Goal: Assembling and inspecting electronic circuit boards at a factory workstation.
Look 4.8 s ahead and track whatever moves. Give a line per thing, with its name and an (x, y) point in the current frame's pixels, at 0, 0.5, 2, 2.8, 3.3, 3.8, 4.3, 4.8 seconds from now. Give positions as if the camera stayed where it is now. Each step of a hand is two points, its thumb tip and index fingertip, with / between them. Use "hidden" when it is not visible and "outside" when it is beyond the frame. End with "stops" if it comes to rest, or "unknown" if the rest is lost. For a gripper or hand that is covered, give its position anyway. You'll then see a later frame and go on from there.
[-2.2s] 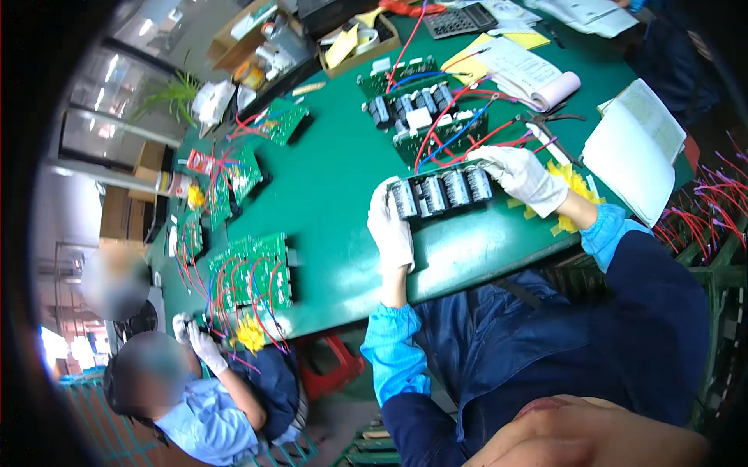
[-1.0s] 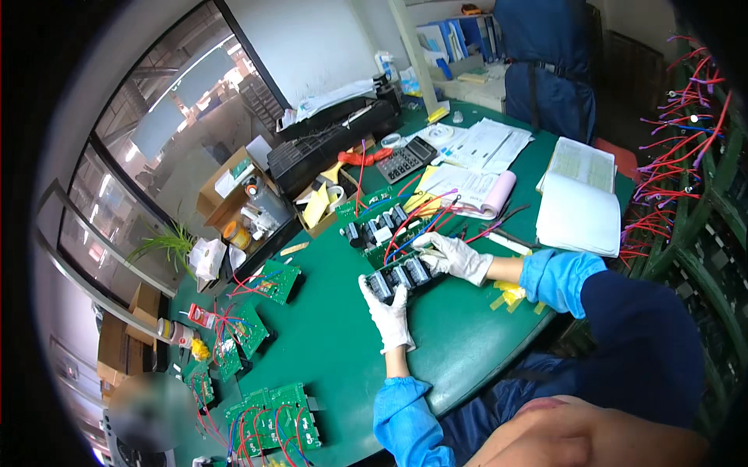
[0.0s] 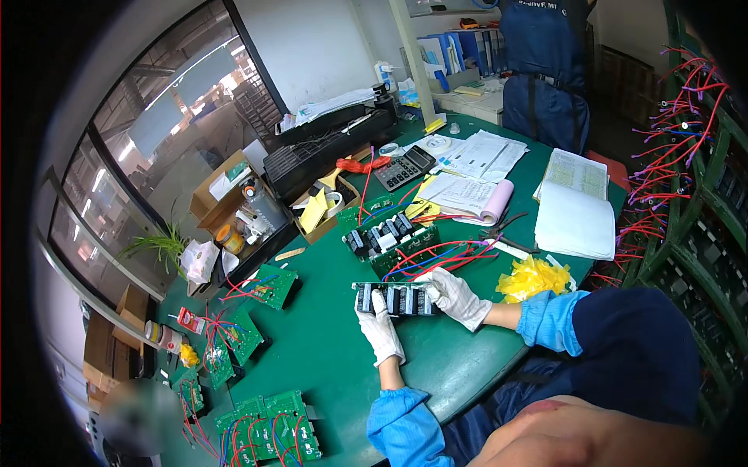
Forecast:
green circuit board with capacitors and wires: (397, 299) (395, 300) (401, 298) (379, 315) (376, 317) (374, 317) (378, 317) (373, 321)
white utility knife: hidden hidden hidden hidden hidden hidden (429, 331) (444, 342)
left hand: (375, 292)/(361, 291) (375, 293)/(360, 290) (377, 292)/(360, 300) (334, 307)/(351, 313) (334, 305)/(353, 311) (334, 305)/(351, 313) (339, 309)/(352, 311) (322, 317)/(336, 311)
right hand: (424, 289)/(420, 281) (424, 289)/(419, 279) (428, 289)/(424, 278) (426, 328)/(410, 319) (423, 327)/(410, 321) (423, 330)/(408, 321) (425, 334)/(410, 323) (423, 338)/(400, 321)

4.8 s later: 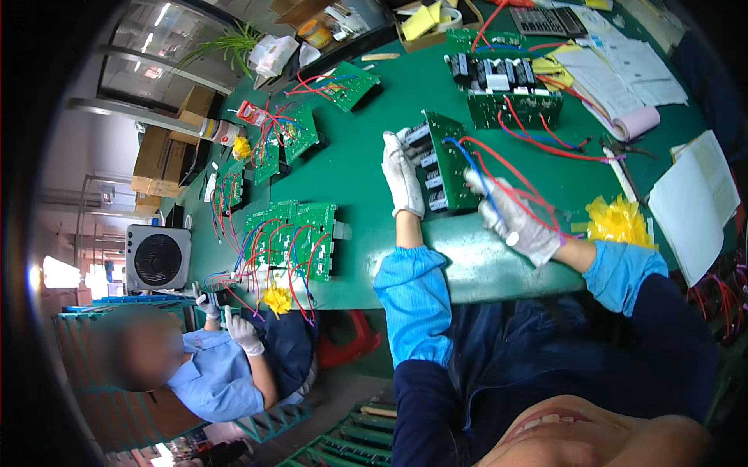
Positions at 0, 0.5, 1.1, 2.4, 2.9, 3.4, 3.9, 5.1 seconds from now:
green circuit board with capacitors and wires: (442, 163) (453, 154) (452, 156) (440, 92) stops
white utility knife: (505, 228) (523, 187) (534, 176) (485, 201) (482, 203) (476, 211) (470, 209) (463, 210)
left hand: (386, 137)/(406, 134) (404, 167)/(389, 145) (483, 186)/(456, 150) (410, 85)/(412, 86) (416, 97)/(396, 90) (382, 114)/(375, 109) (382, 121)/(375, 114) (401, 148)/(392, 140)
right hand: (486, 210)/(472, 177) (504, 178)/(490, 191) (520, 157)/(497, 159) (477, 201)/(463, 194) (476, 216)/(469, 198) (470, 219)/(470, 204) (467, 217)/(466, 202) (463, 217)/(459, 206)

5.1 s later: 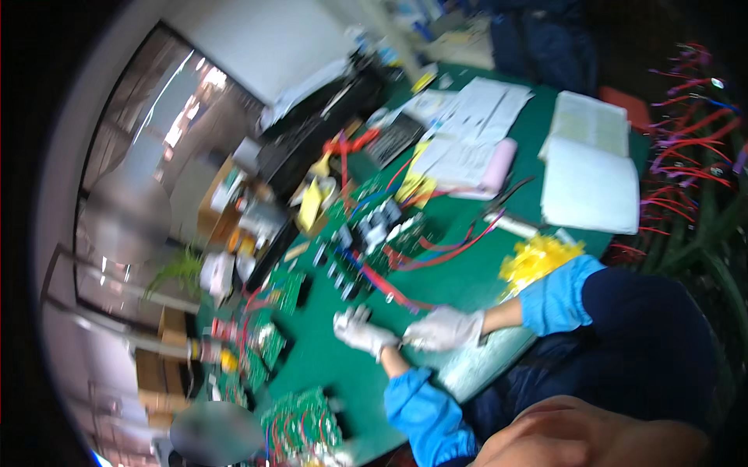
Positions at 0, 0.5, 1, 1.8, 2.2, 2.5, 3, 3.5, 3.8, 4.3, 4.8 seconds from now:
green circuit board with capacitors and wires: (288, 291) (288, 291) (288, 291) (288, 291) (288, 291) (288, 291) (289, 288) (339, 340) (413, 377) (412, 373) (401, 396)
white utility knife: (411, 340) (413, 335) (412, 337) (412, 342) (420, 351) (426, 340) (436, 337) (423, 307) (425, 294) (429, 314) (425, 313)
strip of yellow tape: hidden hidden hidden hidden hidden hidden (280, 288) (324, 336) (401, 358) (398, 362) (395, 368)
left hand: (344, 317)/(336, 312) (342, 313)/(338, 306) (349, 296)/(345, 293) (342, 300)/(344, 295) (302, 301)/(295, 312) (291, 283)/(287, 293) (292, 298)/(286, 299) (343, 363)/(338, 354) (386, 391)/(384, 384) (398, 376)/(391, 384) (432, 343)/(420, 348)
right hand: (413, 346)/(408, 339) (417, 343)/(415, 333) (417, 329)/(409, 328) (423, 343)/(409, 339) (443, 348)/(427, 351) (443, 347)/(420, 344) (440, 342)/(417, 341) (416, 320)/(408, 323) (413, 303)/(402, 305) (421, 325)/(409, 329) (418, 320)/(411, 324)

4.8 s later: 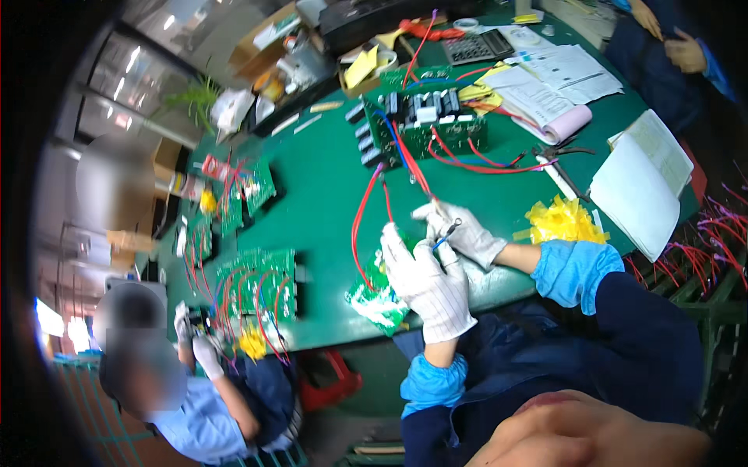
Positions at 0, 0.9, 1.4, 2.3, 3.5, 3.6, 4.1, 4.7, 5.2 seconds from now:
green circuit board with capacitors and wires: (388, 286) (390, 310) (382, 307) (384, 305) (385, 302) (386, 303) (378, 291) stops
white utility knife: (441, 214) (275, 214) (336, 260) (341, 265) (336, 265) (338, 265) (374, 256) (422, 243) (423, 248)
left hand: (441, 244)/(428, 243) (453, 241)/(443, 250) (452, 251)/(443, 255) (461, 255)/(448, 243) (455, 259)/(446, 245) (456, 259)/(447, 244) (460, 255)/(453, 255) (460, 286)/(456, 277) (463, 284)/(457, 276)
right hand: (431, 217)/(420, 218) (318, 217)/(316, 215) (354, 256)/(344, 255) (353, 262)/(348, 259) (352, 262)/(347, 259) (354, 263)/(349, 260) (347, 229)/(337, 223) (433, 250)/(407, 240) (439, 252)/(409, 248)

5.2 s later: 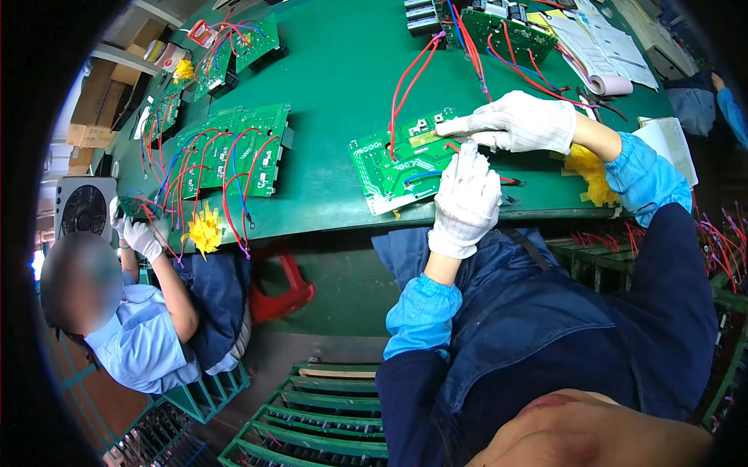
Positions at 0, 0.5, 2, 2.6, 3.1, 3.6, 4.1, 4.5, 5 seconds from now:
green circuit board with capacitors and wires: (406, 163) (406, 163) (407, 151) (408, 147) (406, 158) (407, 150) (407, 162) (415, 157) (421, 154)
white utility knife: (462, 132) (461, 134) (398, 213) (398, 179) (397, 148) (464, 121) (515, 106) (509, 107) (502, 109)
strip of yellow tape: (423, 138) (423, 138) (379, 222) (376, 191) (374, 162) (395, 221) (487, 110) (586, 224) (547, 175)
left hand: (491, 186)/(491, 175) (497, 177)/(493, 174) (509, 200)/(498, 178) (518, 181)/(506, 148) (502, 174)/(496, 169) (499, 177)/(500, 159) (495, 185)/(493, 179) (500, 189)/(501, 181) (495, 181)/(501, 172)
right hand: (478, 142)/(445, 128) (473, 139)/(439, 132) (447, 190)/(402, 173) (398, 197)/(412, 168) (427, 151)/(375, 140) (419, 225)/(427, 188) (536, 112)/(503, 97) (617, 235)/(611, 228) (607, 176)/(609, 170)

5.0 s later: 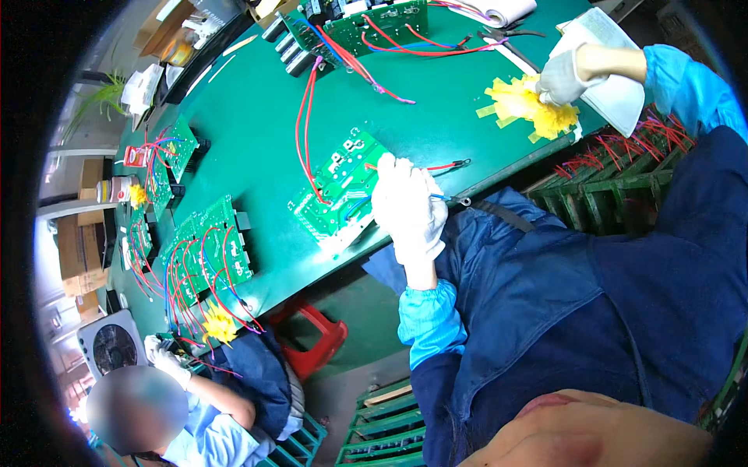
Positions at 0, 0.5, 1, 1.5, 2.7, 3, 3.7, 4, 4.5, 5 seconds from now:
green circuit board with capacitors and wires: (345, 191) (339, 206) (341, 199) stops
white utility knife: (388, 113) (383, 119) hidden hidden (472, 134) (423, 159) (515, 59) (524, 63) (515, 63) (480, 53)
strip of yellow tape: (473, 144) (362, 127) (385, 114) hidden hidden (415, 190) (469, 120) hidden hidden hidden
left hand: (426, 177)/(423, 168) (426, 196)/(422, 189) (431, 217)/(427, 204) (441, 194)/(430, 183) (438, 190)/(418, 168) (424, 191)/(393, 174) (478, 125)/(461, 103) (530, 136)/(506, 96) (531, 181)/(509, 145) (383, 249)/(358, 238)
right hand: (542, 107)/(543, 98) (383, 138)/(375, 126) (398, 106)/(388, 110) (507, 43)/(498, 45) (457, 122)/(442, 142) (442, 125)/(443, 159) (525, 41)/(507, 32) (550, 46)/(534, 37) (518, 30)/(503, 23) (476, 31)/(460, 31)

